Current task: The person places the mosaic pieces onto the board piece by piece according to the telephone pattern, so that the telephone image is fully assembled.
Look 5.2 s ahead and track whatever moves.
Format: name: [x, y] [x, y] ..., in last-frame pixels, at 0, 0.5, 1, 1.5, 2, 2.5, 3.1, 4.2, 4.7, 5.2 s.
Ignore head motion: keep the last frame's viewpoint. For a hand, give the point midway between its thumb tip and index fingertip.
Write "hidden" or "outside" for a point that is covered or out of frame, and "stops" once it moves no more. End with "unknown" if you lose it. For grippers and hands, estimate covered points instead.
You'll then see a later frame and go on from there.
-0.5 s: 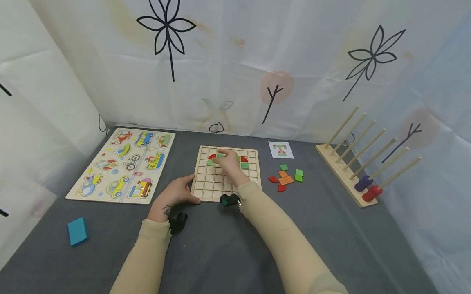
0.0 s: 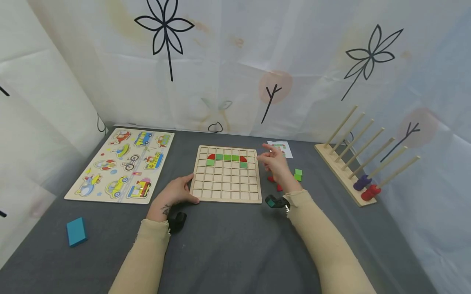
orange square tile: [288, 179] [288, 179] [287, 179] [289, 173] [255, 154] [229, 158] [227, 163] stops
right hand: [259, 151] [286, 169] [289, 179] [289, 176] [255, 156] [228, 159] [226, 162] [281, 169] [282, 181] [285, 183]

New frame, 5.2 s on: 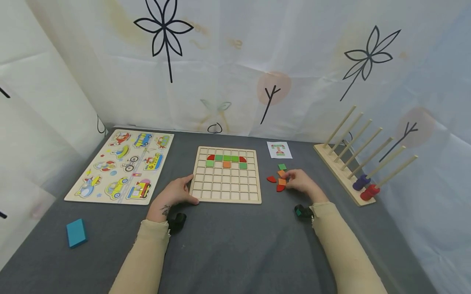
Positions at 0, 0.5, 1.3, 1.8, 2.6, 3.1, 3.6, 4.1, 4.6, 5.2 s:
orange square tile: [282, 182] [271, 165] [229, 167] [227, 170] stops
orange square tile: [281, 174] [281, 174] [281, 174] [281, 174] [281, 173] [281, 173] [279, 169] [253, 165] [229, 169] [226, 177]
right hand: [285, 183] [271, 168] [227, 166] [225, 170] [267, 160] [281, 172] [280, 172] [252, 166] [228, 169] [224, 176]

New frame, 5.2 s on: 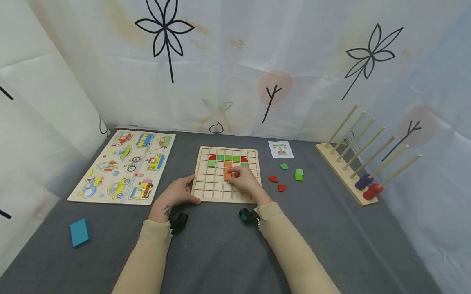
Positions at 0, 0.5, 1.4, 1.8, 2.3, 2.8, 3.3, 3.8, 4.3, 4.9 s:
red quarter-circle tile: [282, 188] [282, 188] [282, 188] [281, 189] [280, 187] [259, 171] [238, 176] stops
right hand: [225, 176] [226, 178] [278, 181] [282, 189] [280, 189] [255, 174] [236, 175] [233, 176] [246, 165] [272, 178]

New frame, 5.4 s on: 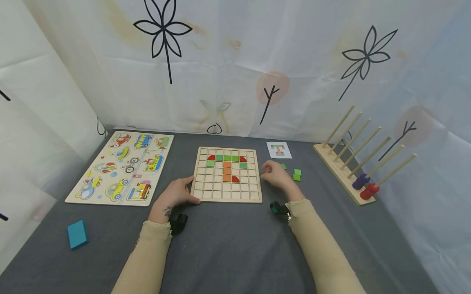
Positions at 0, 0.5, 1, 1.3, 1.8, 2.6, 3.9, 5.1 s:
red quarter-circle tile: [266, 171] [221, 173] [218, 178] stops
green square tile: [297, 177] [297, 177] [297, 177] [297, 177] [297, 177] [296, 176] [253, 171] [236, 186]
right hand: [261, 174] [223, 172] [215, 177] [215, 176] [223, 171] [295, 177] [252, 172] [241, 180]

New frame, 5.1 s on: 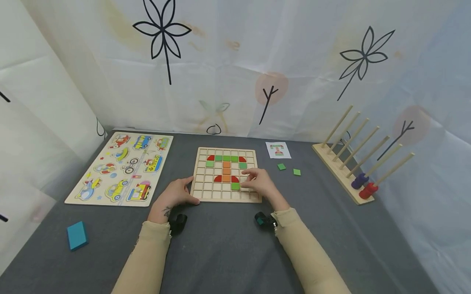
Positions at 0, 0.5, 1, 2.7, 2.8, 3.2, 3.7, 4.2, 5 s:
green square tile: [297, 172] [297, 172] [296, 172] [226, 186] stops
green square tile: [281, 167] [281, 167] [281, 167] [281, 167] [281, 167] [281, 167] [281, 167] [281, 167] [258, 160]
right hand: [240, 180] [291, 167] [298, 172] [224, 186] [224, 186] [235, 172] [284, 164] [284, 168] [257, 161]

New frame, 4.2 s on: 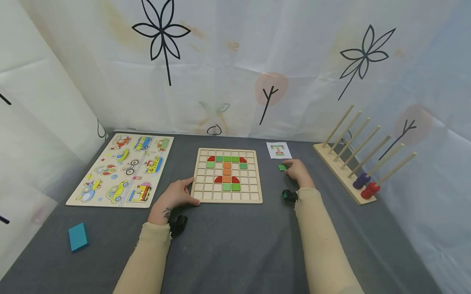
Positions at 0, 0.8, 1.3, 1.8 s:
green square tile: [282, 167] [258, 160] [224, 175] [218, 186]
right hand: [285, 168] [257, 162] [225, 175] [217, 186]

